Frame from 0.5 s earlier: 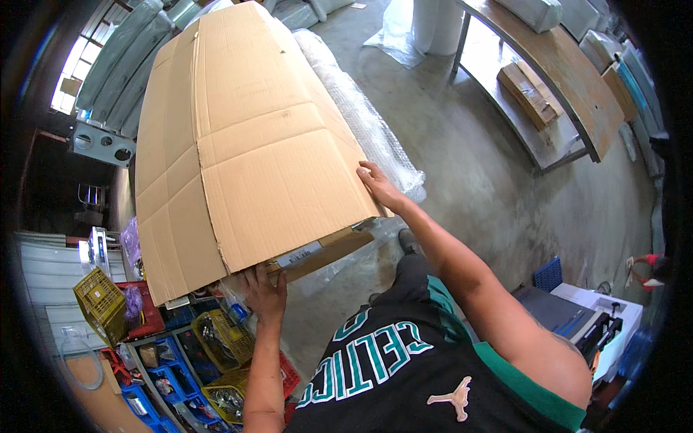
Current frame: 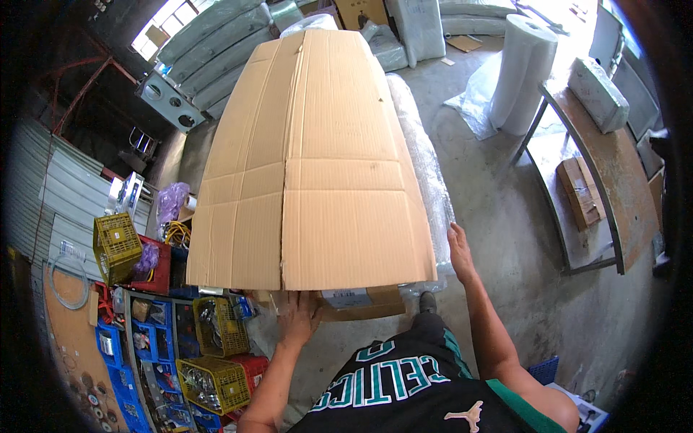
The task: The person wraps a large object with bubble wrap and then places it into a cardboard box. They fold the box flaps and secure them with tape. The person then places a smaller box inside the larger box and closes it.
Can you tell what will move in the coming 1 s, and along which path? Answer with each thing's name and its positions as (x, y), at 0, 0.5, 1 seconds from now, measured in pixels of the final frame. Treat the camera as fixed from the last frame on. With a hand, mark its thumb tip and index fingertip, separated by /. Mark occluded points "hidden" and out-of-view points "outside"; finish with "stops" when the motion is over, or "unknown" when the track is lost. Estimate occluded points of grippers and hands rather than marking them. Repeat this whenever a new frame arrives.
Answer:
left hand: (319, 308)/(304, 283) (366, 335)/(379, 323) (464, 338)/(462, 337)
right hand: (449, 231)/(451, 224) (481, 264)/(492, 256) (423, 432)/(426, 429)

